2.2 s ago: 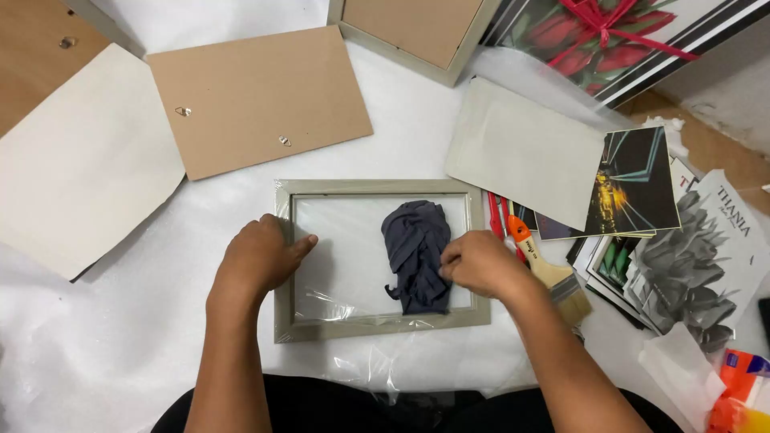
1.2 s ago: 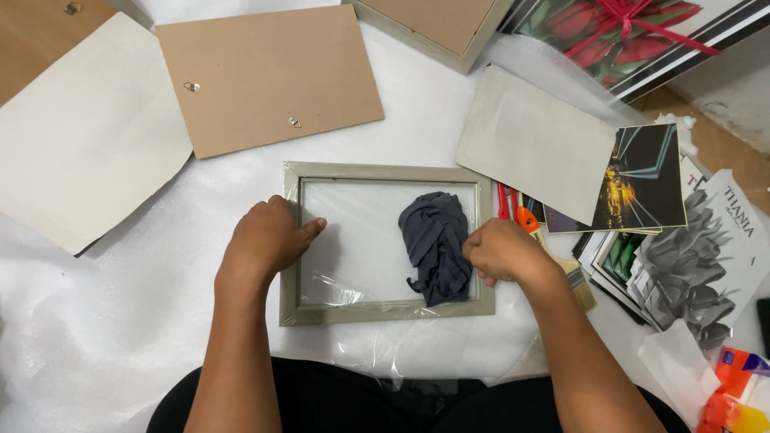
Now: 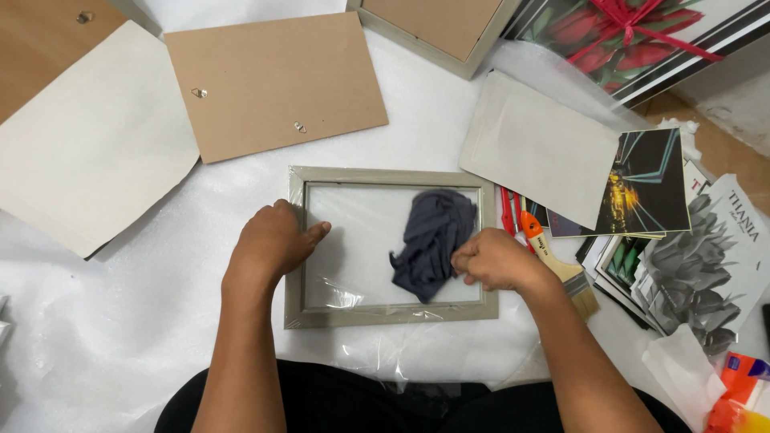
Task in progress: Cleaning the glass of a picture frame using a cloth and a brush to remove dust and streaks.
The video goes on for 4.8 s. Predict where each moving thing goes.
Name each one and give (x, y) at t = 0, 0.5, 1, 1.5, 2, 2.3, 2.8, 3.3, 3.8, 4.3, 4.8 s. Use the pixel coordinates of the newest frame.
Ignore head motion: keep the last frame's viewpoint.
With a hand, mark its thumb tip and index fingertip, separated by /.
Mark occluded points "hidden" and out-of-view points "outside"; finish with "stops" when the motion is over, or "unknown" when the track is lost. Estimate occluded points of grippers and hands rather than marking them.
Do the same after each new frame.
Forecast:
dark gray cloth: (433, 243) (421, 244) (414, 255) (406, 250) (387, 253) (385, 261) (390, 251) stops
gray-green picture frame with glass: (392, 247) (392, 248) (393, 249) (393, 247) (387, 247) (387, 249) (391, 245) (387, 241) (386, 230) stops
clear plastic wrap: (393, 357) (393, 357) (393, 357) (393, 357) (393, 357) (393, 357) (393, 357) (393, 357) (393, 357) (392, 340) (383, 355)
left hand: (325, 230)/(285, 227) (324, 230)/(285, 228) (325, 230)/(287, 228) (324, 230)/(285, 227) (322, 230)/(285, 227) (321, 231)/(285, 227) (304, 228)/(278, 235) (304, 230)/(277, 242) (303, 226)/(275, 249) stops
right hand: (458, 264)/(457, 272) (445, 258)/(430, 261) (435, 285)/(422, 291) (421, 288)/(398, 285) (411, 261)/(394, 251) (381, 287)/(386, 287) (464, 238)/(480, 230) (465, 237)/(489, 214) (373, 352)/(366, 337) (390, 343)/(389, 349) (404, 351)/(408, 353)

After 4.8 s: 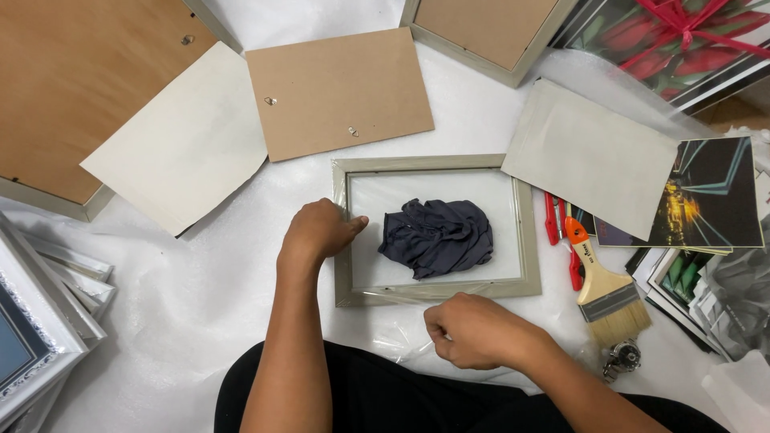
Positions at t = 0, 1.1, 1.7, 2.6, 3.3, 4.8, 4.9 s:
dark gray cloth: (437, 237) (437, 237) (435, 236) (435, 241) (444, 241) (402, 250) (409, 247)
left hand: (362, 221)/(335, 241) (363, 222)/(336, 242) (363, 223)/(338, 228) (371, 213)/(335, 201) (449, 266)/(430, 202) (373, 274)/(371, 212) (395, 282)/(370, 205)
right hand: (447, 343)/(451, 346) (463, 345)/(449, 347) (463, 273)/(448, 270) (465, 274)/(466, 254) (490, 243)/(482, 225) (480, 253)/(481, 227) (480, 252)/(482, 227)

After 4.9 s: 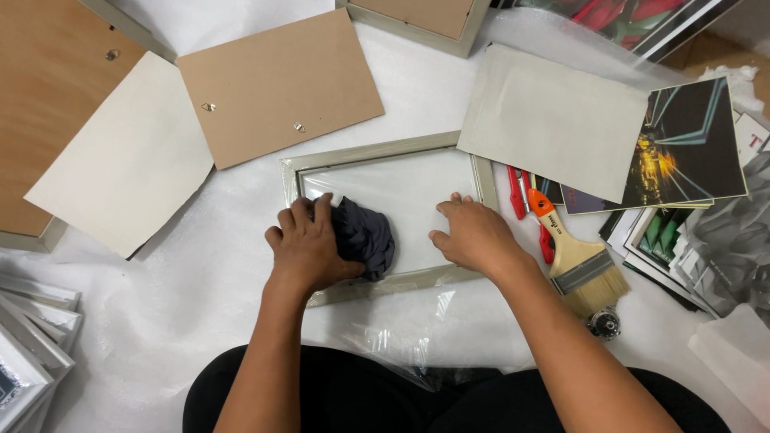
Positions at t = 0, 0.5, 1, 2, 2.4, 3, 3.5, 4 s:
dark gray cloth: (356, 238) (351, 239) (349, 242) (360, 228) (355, 234) (361, 219) (359, 190) (364, 195)
left hand: (356, 272)/(327, 197) (333, 264)/(312, 203) (332, 261)/(315, 234) (392, 270)/(341, 250) (397, 288)/(354, 259) (414, 274)/(338, 222) (404, 228)/(332, 180) (392, 217)/(342, 200)

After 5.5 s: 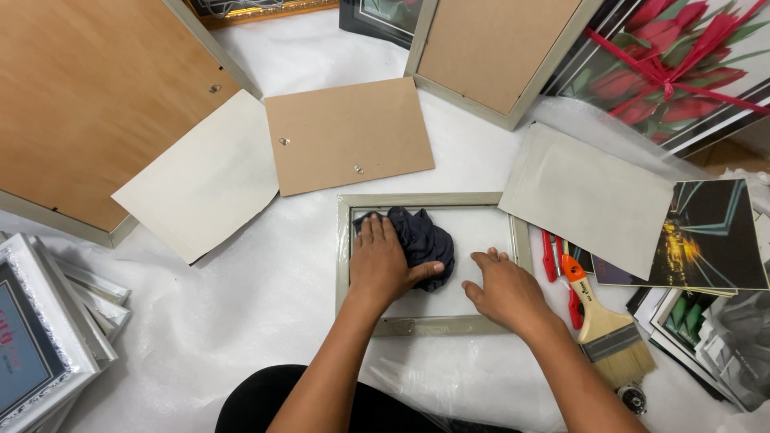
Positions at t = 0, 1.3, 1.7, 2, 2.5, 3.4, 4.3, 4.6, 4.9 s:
dark gray cloth: (409, 247) (433, 260) (417, 250) (452, 272) (482, 254) (476, 262) (455, 264) (440, 256) (452, 255)
left hand: (443, 266)/(383, 222) (458, 269)/(417, 230) (445, 270)/(387, 222) (467, 287)/(445, 241) (395, 233)/(376, 200) (389, 239)/(348, 223) (455, 267)/(429, 240) (447, 258)/(414, 242) (459, 258)/(438, 231)
right hand: (471, 287)/(477, 259) (472, 288)/(479, 258) (473, 287)/(479, 258) (485, 256)/(488, 240) (467, 269)/(486, 234) (460, 266)/(460, 239) (484, 254)/(469, 239) (488, 257)/(475, 242) (485, 256)/(470, 246)

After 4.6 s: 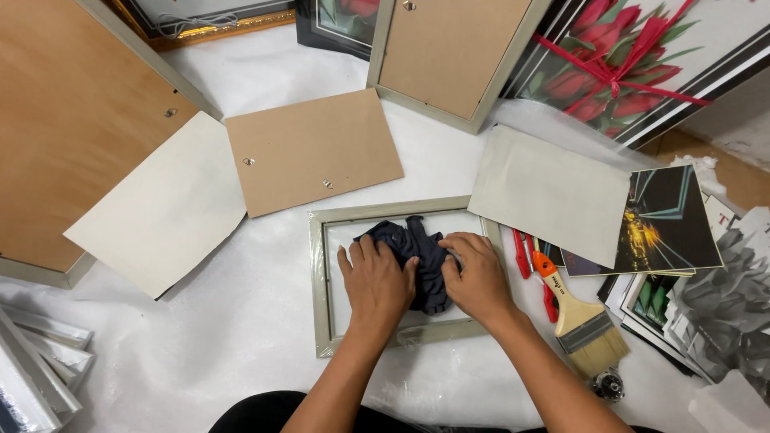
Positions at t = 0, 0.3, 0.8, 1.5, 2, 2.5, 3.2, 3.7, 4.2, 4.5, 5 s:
dark gray cloth: (407, 261) (417, 259) (447, 260) (454, 258) (450, 253) (448, 249) (440, 242) (454, 264) (461, 274) (461, 276) (461, 269)
left hand: (414, 262)/(381, 250) (424, 262)/(403, 237) (410, 252)/(408, 236) (447, 293)/(447, 272) (457, 315)/(453, 272) (443, 288)/(432, 258) (437, 282)/(426, 255) (436, 277)/(430, 265) (435, 279)/(427, 256) (444, 287)/(431, 233) (443, 291)/(434, 256)
right hand: (452, 258)/(439, 245) (448, 258)/(434, 249) (445, 255)/(454, 227) (467, 236)/(482, 229) (473, 236)/(485, 226) (519, 274)/(494, 260) (505, 278)/(480, 252) (522, 280)/(505, 273) (515, 306)/(516, 306) (521, 308)/(516, 310) (518, 296)/(502, 290)

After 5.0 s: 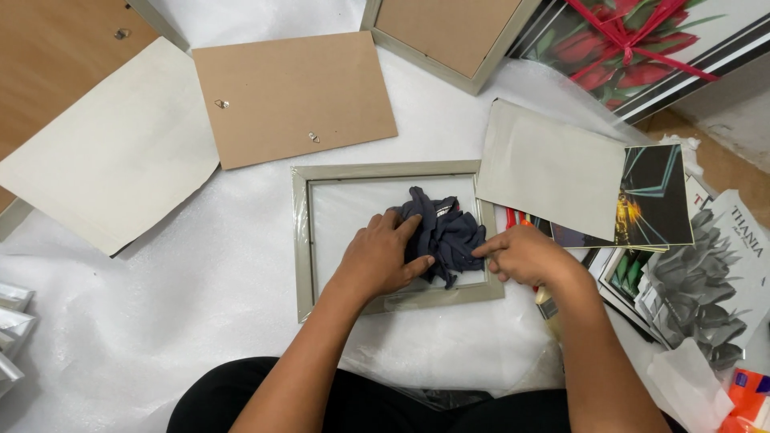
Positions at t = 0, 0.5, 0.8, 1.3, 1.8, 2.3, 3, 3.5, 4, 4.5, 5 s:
dark gray cloth: (443, 235) (439, 231) (439, 231) (427, 229) (440, 241) (432, 237) (421, 241) (415, 239) (399, 236) (383, 231) (381, 236)
left hand: (426, 257)/(415, 219) (424, 244)/(420, 217) (425, 245)/(423, 223) (424, 244)/(422, 219) (424, 244)/(423, 225) (417, 247)/(418, 219) (411, 230)/(404, 202) (403, 225)/(408, 210) (396, 290)/(385, 280) (338, 238)/(294, 192) (337, 273)/(286, 200)
right hand: (499, 263)/(480, 257) (494, 260)/(482, 260) (489, 267)/(478, 270) (484, 259)/(465, 248) (495, 274)/(491, 286) (468, 275)/(457, 275) (445, 293)/(430, 290) (420, 302)/(404, 298) (450, 253)/(431, 252) (410, 283)/(377, 269) (411, 252)/(392, 236)

